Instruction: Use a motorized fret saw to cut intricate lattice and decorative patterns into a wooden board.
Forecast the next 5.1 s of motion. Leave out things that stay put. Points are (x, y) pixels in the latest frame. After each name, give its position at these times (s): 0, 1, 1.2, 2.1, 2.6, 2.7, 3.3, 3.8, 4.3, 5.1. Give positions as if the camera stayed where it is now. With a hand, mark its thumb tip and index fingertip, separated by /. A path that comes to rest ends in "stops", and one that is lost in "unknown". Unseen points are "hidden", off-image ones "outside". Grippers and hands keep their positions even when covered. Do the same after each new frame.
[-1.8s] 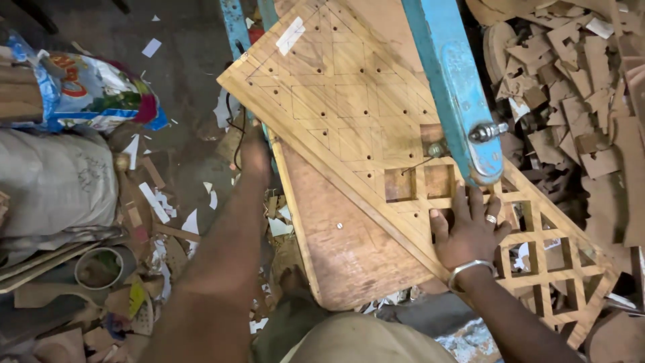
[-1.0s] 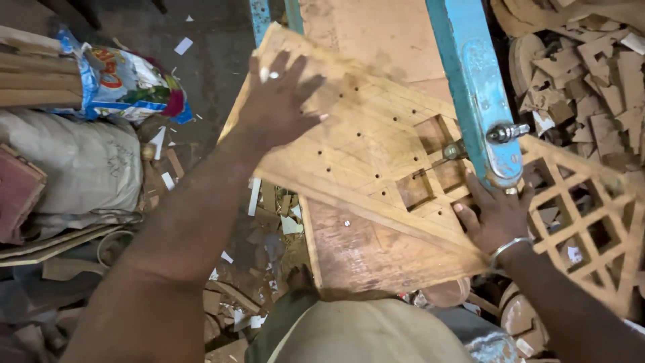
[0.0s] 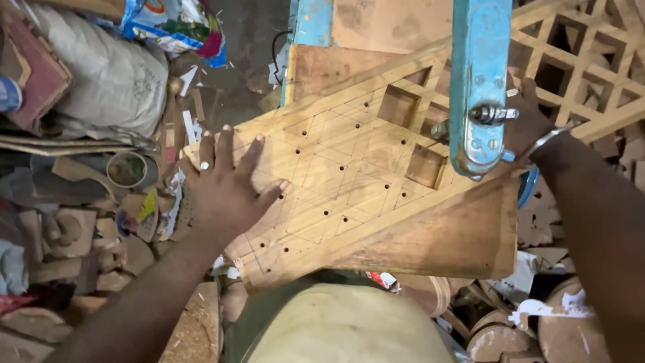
wooden lattice board: (433, 123) (435, 94) (438, 92) (443, 88) (445, 103) (454, 115) (448, 189) (435, 204) (425, 208) (422, 210)
left hand: (281, 190)/(260, 139) (301, 196)/(267, 154) (304, 194)/(268, 151) (308, 185)/(271, 144) (375, 197)/(341, 156) (369, 194)/(340, 151) (350, 103)/(338, 60) (354, 100)/(350, 54) (355, 97)/(351, 52) (365, 97)/(365, 52)
right hand: (480, 141)/(493, 121) (462, 120)/(470, 96) (461, 117)/(468, 93) (471, 79)/(478, 50) (481, 85)/(490, 54) (482, 107)/(496, 71) (453, 221)/(490, 194) (441, 242)/(476, 222) (430, 247)/(461, 231) (417, 246)/(456, 237)

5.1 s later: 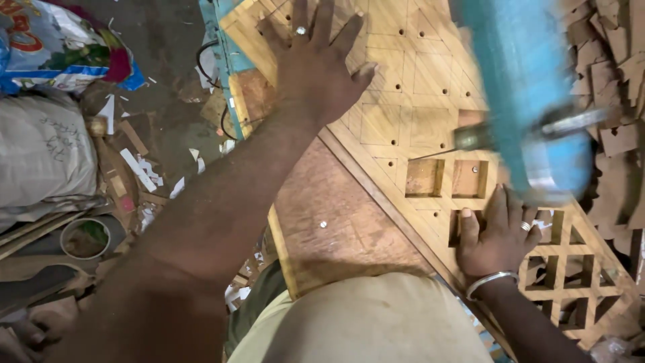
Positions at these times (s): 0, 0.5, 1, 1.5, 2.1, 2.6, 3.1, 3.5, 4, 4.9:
left hand: (370, 70)/(354, 16) (375, 61)/(361, 6) (381, 61)/(368, 6) (380, 57)/(368, 3) (384, 53)/outside (381, 60)/(367, 2) (380, 72)/(366, 16) (379, 68)/(366, 14) (384, 63)/(374, 8) (388, 65)/(373, 11)
right hand: (465, 212)/(498, 189) (463, 212)/(498, 188) (461, 210)/(496, 188) (462, 209)/(498, 189) (462, 210)/(494, 191) (465, 216)/(488, 205) (465, 220)/(491, 209) (462, 219)/(495, 196) (462, 218)/(494, 197) (468, 214)/(501, 190)

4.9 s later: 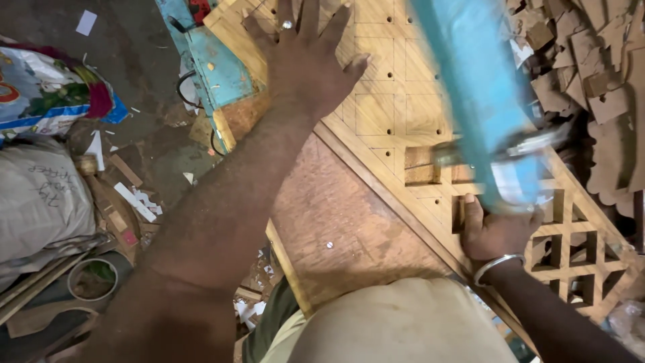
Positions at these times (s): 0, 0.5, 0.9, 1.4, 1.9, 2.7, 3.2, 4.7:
wooden lattice board: (464, 165) (461, 167) (464, 158) (468, 157) (465, 160) (463, 159) (463, 156) (478, 152)
left hand: (363, 60)/(340, 6) (363, 57)/(341, 1) (368, 55)/(346, 1) (372, 52)/outside (373, 52)/outside (373, 51)/outside (371, 46)/outside (395, 110)/(384, 73)
right hand: (469, 199)/(499, 169) (467, 200)/(498, 173) (473, 194)/(497, 176) (477, 195)/(487, 188) (473, 193)/(486, 191) (468, 195)/(487, 175) (464, 191)/(481, 191) (474, 190)/(508, 162)

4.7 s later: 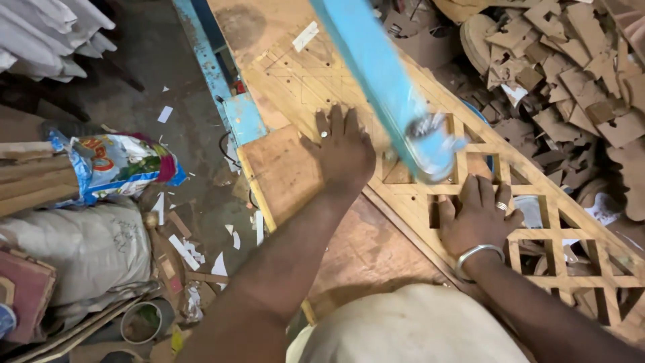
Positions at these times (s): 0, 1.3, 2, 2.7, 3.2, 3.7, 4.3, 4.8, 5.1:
wooden lattice board: (439, 166) (440, 167) (445, 151) (452, 178) (447, 207) (445, 210) (435, 204) (432, 207) (431, 208)
left hand: (364, 137)/(353, 111) (414, 198)/(370, 167) (421, 180)/(377, 148) (406, 176)/(383, 146) (410, 181)/(395, 152) (412, 189)/(397, 156) (404, 177)/(390, 147) stops
right hand: (445, 201)/(474, 177) (551, 237)/(558, 231) (562, 223)/(546, 238) (508, 313)/(490, 317) (485, 324)/(466, 315) (449, 134)/(441, 104) (437, 132)/(430, 103) (441, 133)/(443, 96) (444, 132)/(441, 98)

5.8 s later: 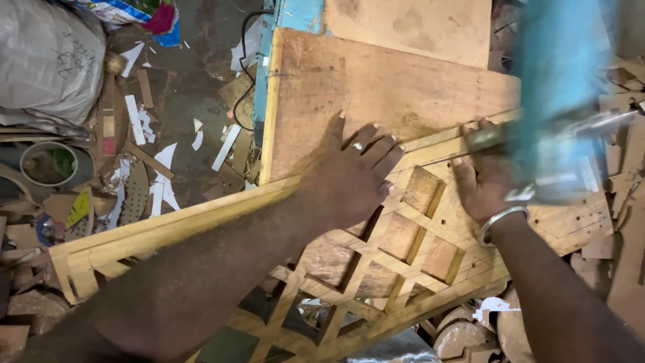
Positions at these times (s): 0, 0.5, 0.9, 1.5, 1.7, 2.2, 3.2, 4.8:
right hand: (461, 164)/(482, 124) (466, 164)/(488, 123) (455, 166)/(481, 132) (464, 166)/(480, 130) (463, 166)/(470, 135) (459, 163)/(472, 133) (463, 165)/(474, 130) (506, 148)/(488, 122)

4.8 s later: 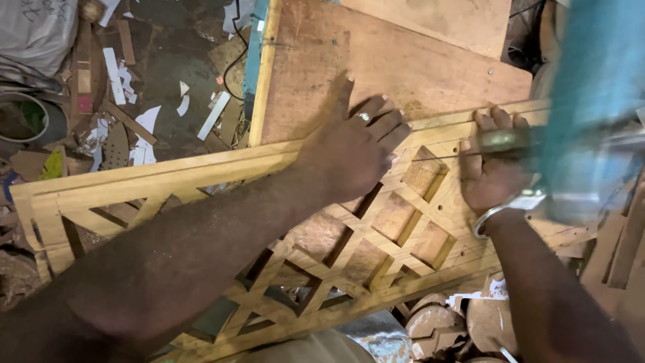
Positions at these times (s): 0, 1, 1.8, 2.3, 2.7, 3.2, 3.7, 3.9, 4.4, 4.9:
wooden lattice board: (391, 218) (391, 213) (392, 207) (392, 207) (395, 198) (388, 209) (388, 209) (389, 209) (393, 204) (396, 199)
left hand: (392, 159)/(405, 122) (393, 152)/(405, 118) (393, 149)/(406, 115) (392, 149)/(407, 114) (394, 144)/(410, 109) (386, 150)/(400, 115) (389, 148)/(402, 114) (390, 148)/(401, 114) (393, 144)/(405, 109) (395, 139)/(409, 105)
right hand: (515, 140)/(500, 112) (470, 141)/(502, 111) (463, 138)/(478, 109) (463, 140)/(481, 109) (464, 137)/(485, 108) (458, 141)/(479, 112) (462, 141)/(483, 113) (468, 140)/(487, 114) (466, 152)/(477, 132) (504, 116)/(507, 98)

